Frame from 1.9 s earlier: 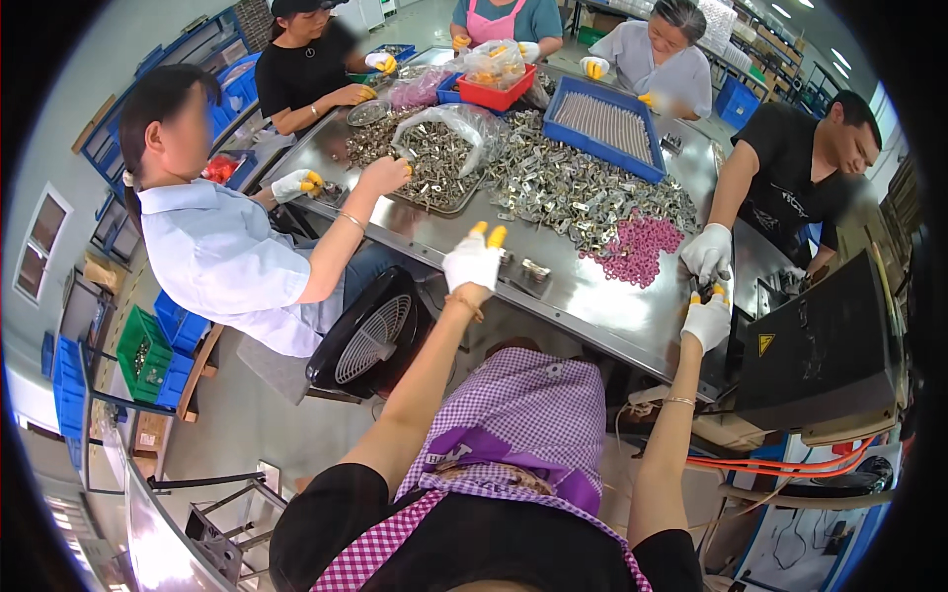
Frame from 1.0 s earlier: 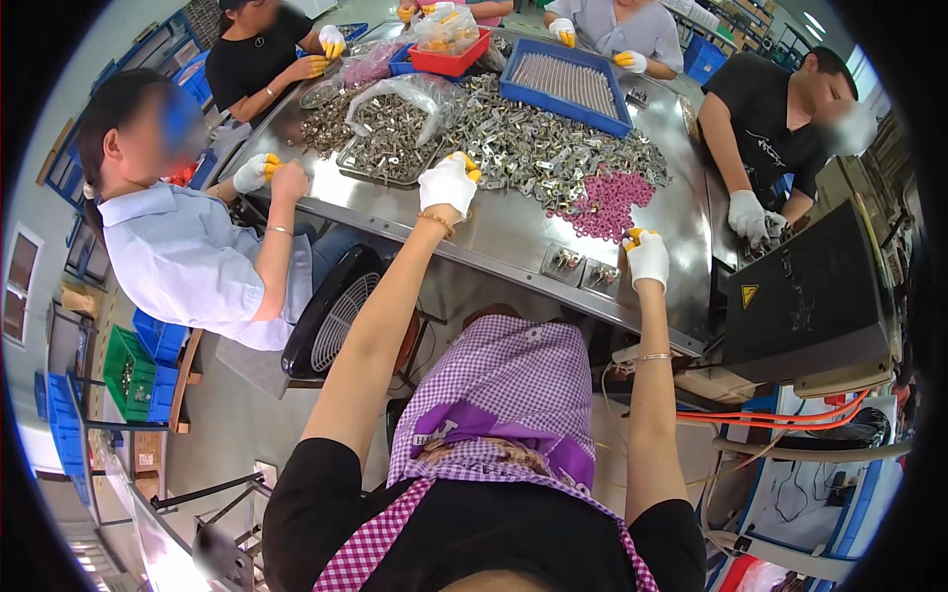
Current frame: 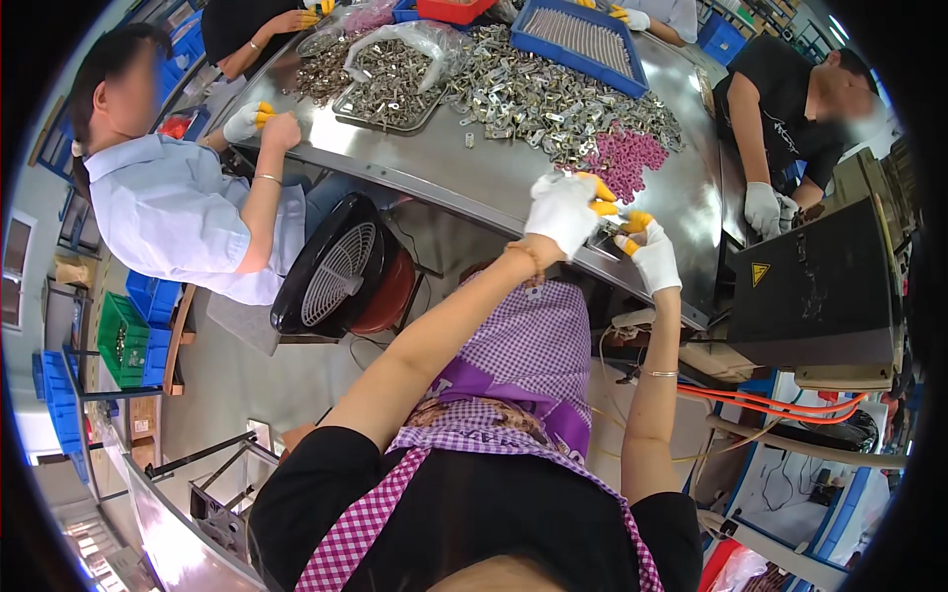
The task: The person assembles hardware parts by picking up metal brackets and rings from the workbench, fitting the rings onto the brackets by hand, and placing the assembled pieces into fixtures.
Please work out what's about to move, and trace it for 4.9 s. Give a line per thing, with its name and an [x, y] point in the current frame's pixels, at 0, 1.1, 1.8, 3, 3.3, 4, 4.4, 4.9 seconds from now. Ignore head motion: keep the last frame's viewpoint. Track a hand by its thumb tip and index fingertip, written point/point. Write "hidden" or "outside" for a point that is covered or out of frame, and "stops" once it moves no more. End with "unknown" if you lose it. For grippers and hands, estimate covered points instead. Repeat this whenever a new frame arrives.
square metal fixture block: [615, 237] [697, 216] [694, 211] hidden hidden hidden hidden hidden
square metal fixture block: [584, 221] [584, 221] [584, 221] [584, 221] [584, 221] [584, 221] [593, 224] [604, 226]
left hand: [605, 208]/[599, 201] [502, 161]/[492, 156] [535, 203]/[531, 193] [532, 208]/[531, 196] [533, 209]/[528, 199] [533, 208]/[532, 196] [542, 204]/[534, 192] [593, 213]/[586, 211]
right hand: [620, 243]/[621, 228] [690, 218]/[706, 217] [690, 217]/[707, 219] [643, 207]/[646, 206] [639, 195]/[645, 195] [637, 213]/[641, 210] [607, 236]/[609, 224] [603, 234]/[609, 217]

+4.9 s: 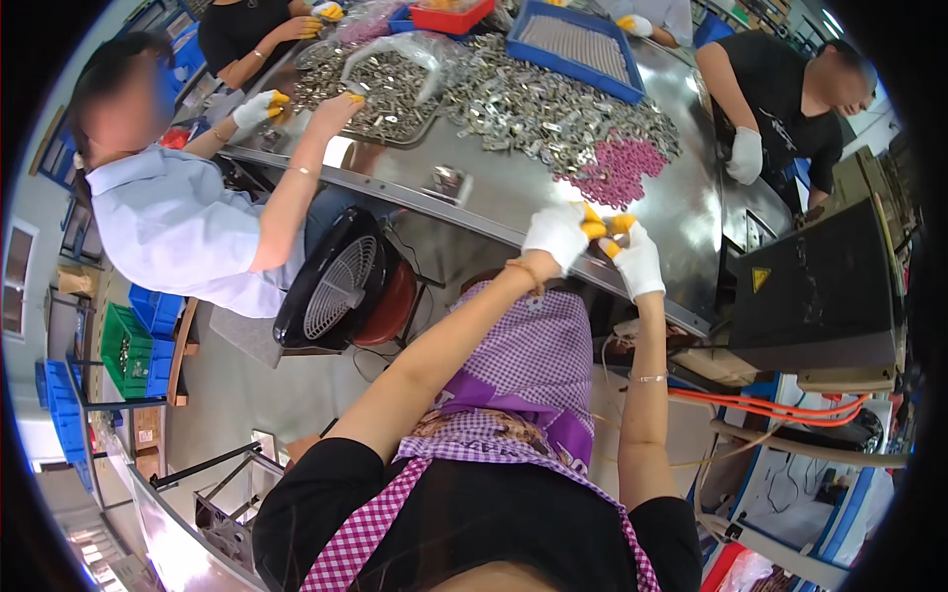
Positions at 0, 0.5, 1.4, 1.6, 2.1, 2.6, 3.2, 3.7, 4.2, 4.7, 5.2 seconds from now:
square metal fixture block: [601, 240] [620, 240] [697, 219] [711, 213] hidden hidden hidden hidden hidden hidden hidden
square metal fixture block: [446, 184] [446, 184] [446, 184] [446, 184] [446, 184] [596, 239] [591, 248] [688, 222] [687, 220] [688, 223] [737, 218]
square metal fixture block: hidden hidden hidden hidden hidden hidden [416, 173] [426, 177] [572, 233] stops
left hand: [592, 225]/[585, 222] [560, 186]/[542, 167] [495, 158]/[481, 142] [492, 158]/[478, 148] [485, 149]/[480, 139] [563, 204]/[558, 194] [576, 223]/[569, 209] [410, 140]/[388, 141] [531, 189]/[517, 180] [499, 169]/[492, 162] [507, 168]/[502, 161]
right hand: [603, 245]/[608, 228] [622, 263]/[636, 242] [691, 225]/[707, 229] [671, 222]/[683, 217] [627, 222]/[631, 213] [596, 241]/[596, 230] [588, 259]/[600, 236] [681, 231]/[696, 229] [684, 226]/[699, 230] [684, 228]/[700, 224] [641, 209]/[647, 208]

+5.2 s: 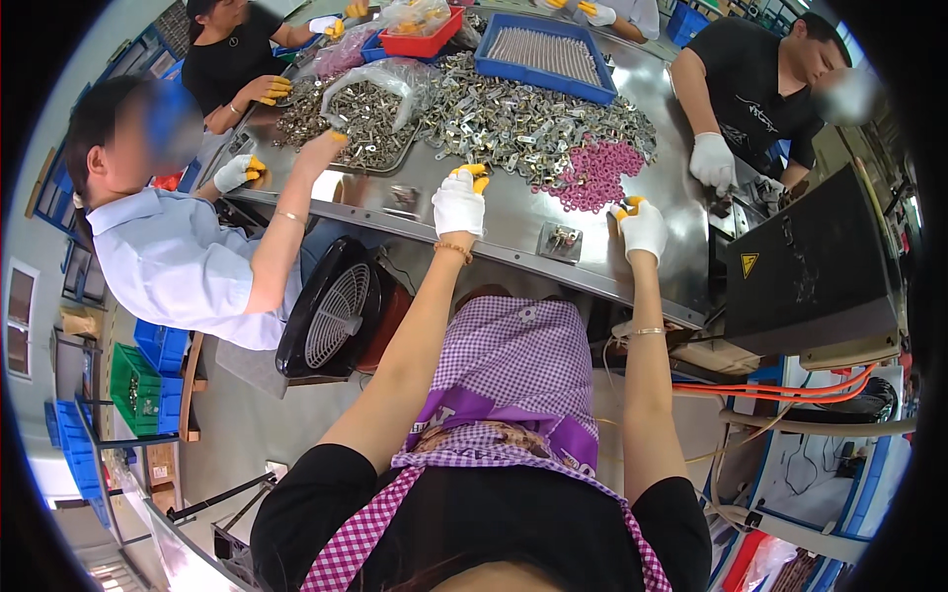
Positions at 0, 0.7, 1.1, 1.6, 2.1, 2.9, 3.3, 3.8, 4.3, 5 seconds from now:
square metal fixture block: [560, 243] [561, 244] [567, 242] [572, 254] [673, 218] [678, 217] [678, 214] [716, 203] hidden hidden
square metal fixture block: hidden [434, 205] [434, 205] [434, 205] [443, 206] [585, 250] stops
left hand: [486, 184]/[480, 177] [499, 192]/[499, 182] [533, 214]/[529, 200] [556, 232]/[549, 219] [428, 176]/[413, 177] [474, 182]/[472, 169] [523, 220]/[520, 213] [534, 227]/[523, 221] [531, 229]/[520, 220] [579, 235]/[571, 228]
right hand: [623, 208]/[630, 207] [578, 247]/[578, 241] [574, 245]/[573, 227] [569, 263]/[576, 244] [670, 227]/[686, 221] [671, 220]/[687, 212] [673, 219]/[688, 214] [626, 206]/[633, 200] [611, 238]/[615, 223] [597, 252]/[600, 241]

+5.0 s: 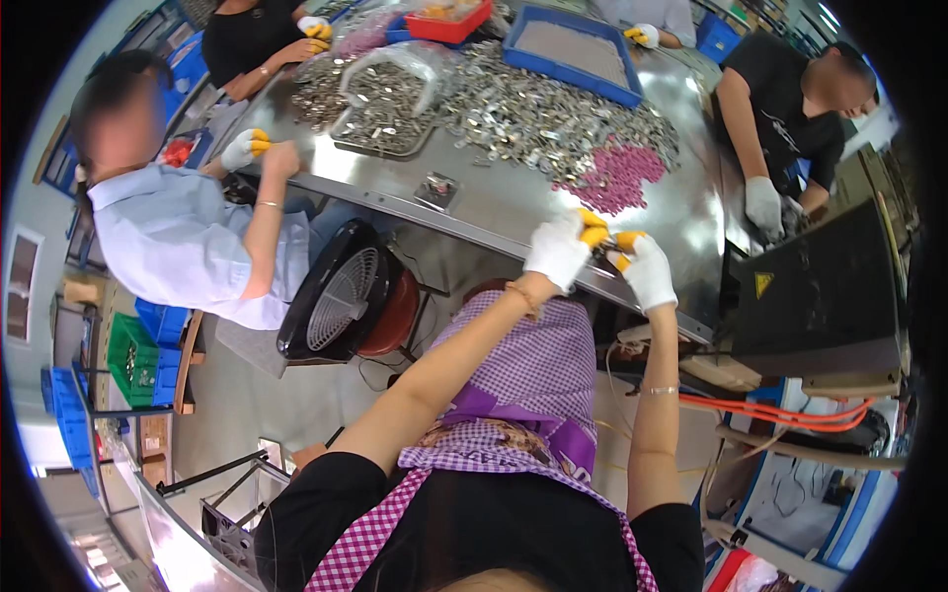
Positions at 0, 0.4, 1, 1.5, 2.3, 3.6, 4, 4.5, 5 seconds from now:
square metal fixture block: [607, 255] [621, 258] [614, 254] [699, 224] [735, 219] hidden hidden hidden hidden
square metal fixture block: [437, 191] [437, 191] [437, 191] [444, 194] [592, 248] [607, 258] [629, 243] [692, 216] [691, 216]
square metal fixture block: hidden hidden [353, 172] [408, 186] [544, 241] stops
left hand: [597, 238]/[590, 230] [605, 242]/[593, 237] [590, 228]/[581, 214] [382, 169]/[368, 169] [484, 176]/[475, 165] [587, 234]/[581, 224] [554, 193]/[549, 179] [516, 146]/[508, 146] [537, 203]/[527, 199]
right hand: [613, 257]/[617, 246] [616, 264]/[621, 247] [625, 273]/[637, 245] [693, 231]/[710, 226] [659, 215]/[671, 202] [597, 262]/[601, 242] [630, 259]/[643, 240] [688, 224]/[703, 221] [689, 223]/[704, 220]

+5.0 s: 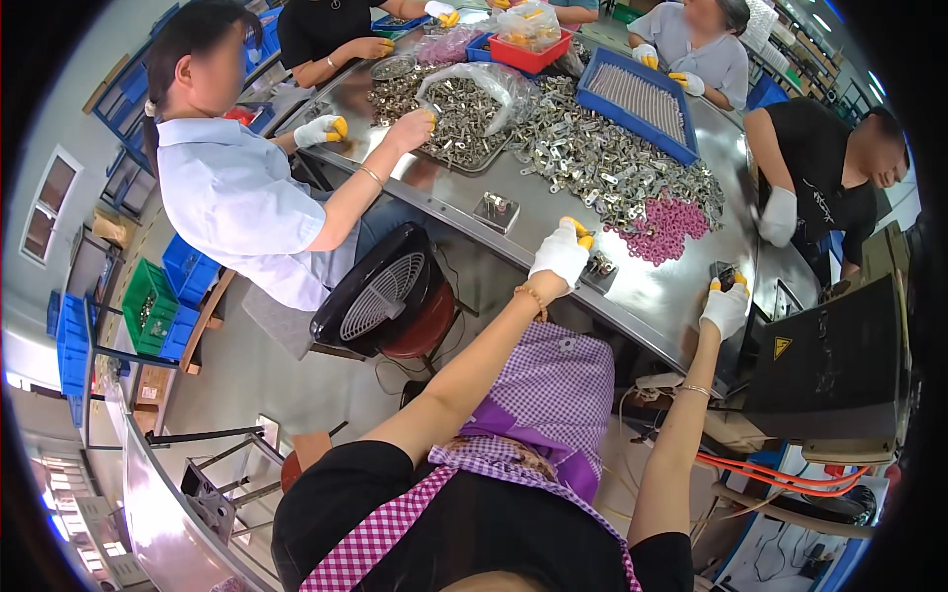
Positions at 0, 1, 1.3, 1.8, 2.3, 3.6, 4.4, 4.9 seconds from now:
square metal fixture block: [598, 271] [598, 271] [598, 271] [598, 271] [598, 271] [598, 271] [648, 296] [646, 294]
left hand: [586, 240]/[577, 234] [588, 264]/[589, 254] [606, 215]/[604, 210] [610, 137]/[610, 137] [585, 157]/[585, 158] [593, 270]/[591, 252] [635, 279]/[627, 270] [623, 258]/[619, 241]
right hand: [720, 281]/[735, 280] [720, 284]/[734, 286] [722, 283]/[736, 285] [717, 288]/[733, 288] [717, 286]/[731, 288] [661, 281]/[666, 270] [642, 299]/[647, 284] [649, 315]/[663, 295]

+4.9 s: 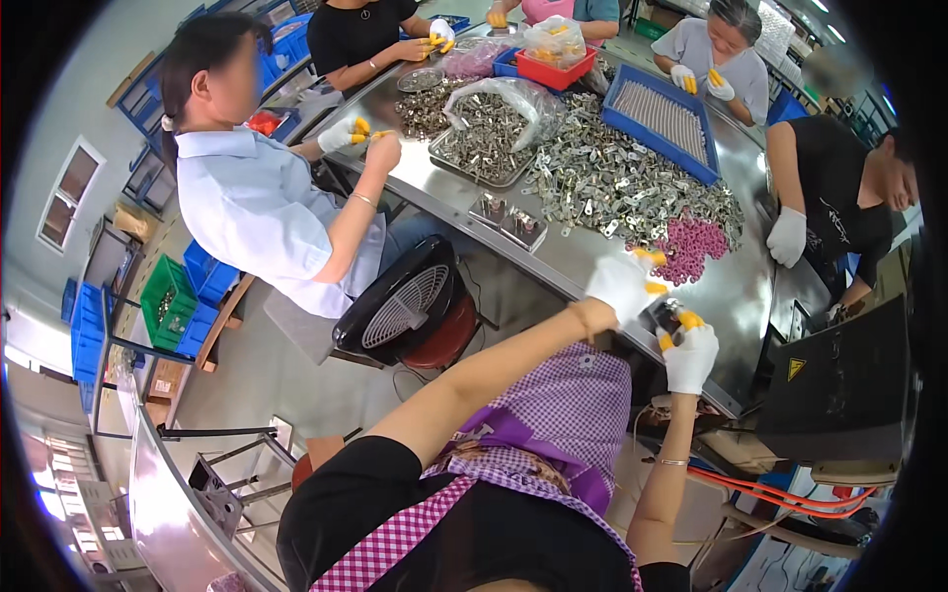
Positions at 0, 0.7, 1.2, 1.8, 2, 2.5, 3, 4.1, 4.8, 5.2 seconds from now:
square metal fixture block: [667, 315] [748, 306] [767, 297] hidden hidden hidden hidden hidden hidden hidden
square metal fixture block: [524, 228] [563, 253] [657, 314] [657, 314] [653, 311] [658, 318] [662, 322] [750, 306] hidden hidden
square metal fixture block: [490, 209] [537, 237] [629, 296] [629, 296] [629, 296] [629, 296] [629, 296] [629, 296] [629, 296] [644, 312]
left hand: [645, 278]/[642, 262] [529, 213]/[512, 207] [574, 233]/[569, 221] [576, 234]/[572, 225] [608, 249]/[605, 240] [658, 288]/[649, 280] [654, 294]/[647, 290] [611, 222]/[607, 216] [611, 276]/[606, 265] [617, 309]/[621, 291]
right hand: [668, 335]/[683, 316] [739, 309]/[752, 312] [726, 298]/[738, 292] [681, 301]/[688, 291] [669, 315]/[675, 304] [662, 318]/[666, 308] [654, 321]/[665, 305] [744, 307]/[760, 304] [694, 288]/[702, 288] [656, 309]/[659, 299]

